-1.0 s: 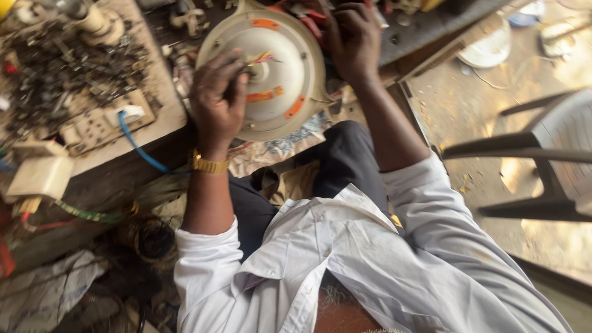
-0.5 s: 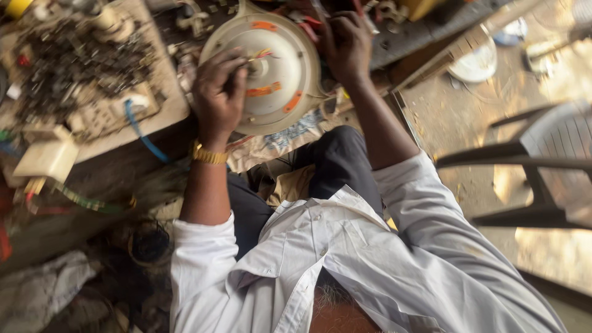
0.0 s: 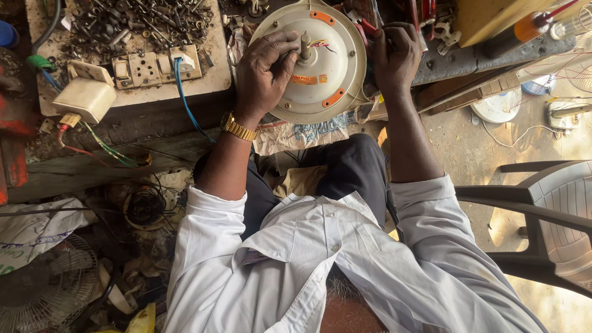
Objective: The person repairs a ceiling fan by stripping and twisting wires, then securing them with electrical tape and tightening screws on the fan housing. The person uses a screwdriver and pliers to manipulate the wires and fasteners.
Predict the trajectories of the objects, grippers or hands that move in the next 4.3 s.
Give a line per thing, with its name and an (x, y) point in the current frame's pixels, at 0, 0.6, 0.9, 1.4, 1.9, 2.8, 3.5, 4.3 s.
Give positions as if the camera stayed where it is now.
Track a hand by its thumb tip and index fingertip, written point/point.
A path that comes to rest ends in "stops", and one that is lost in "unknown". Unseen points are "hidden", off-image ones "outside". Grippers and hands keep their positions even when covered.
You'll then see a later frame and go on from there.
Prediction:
small white plastic fitting: (447, 36) (447, 36) (447, 35) (448, 34) (449, 33) (412, 58) (321, 101) (330, 63)
left hand: (295, 53)/(296, 45) (295, 55)/(295, 49) (286, 58)/(288, 50) (291, 58)/(291, 51) (301, 55)/(299, 45) (301, 51)/(304, 38) (321, 54)/(324, 43) (321, 62)/(325, 39)
right hand: (381, 29)/(383, 34) (383, 33)/(385, 36) (386, 41)/(386, 36) (455, 46)/(469, 28) (454, 41)/(465, 34) (414, 75)/(421, 61) (322, 110)/(335, 88) (323, 72)/(331, 47)

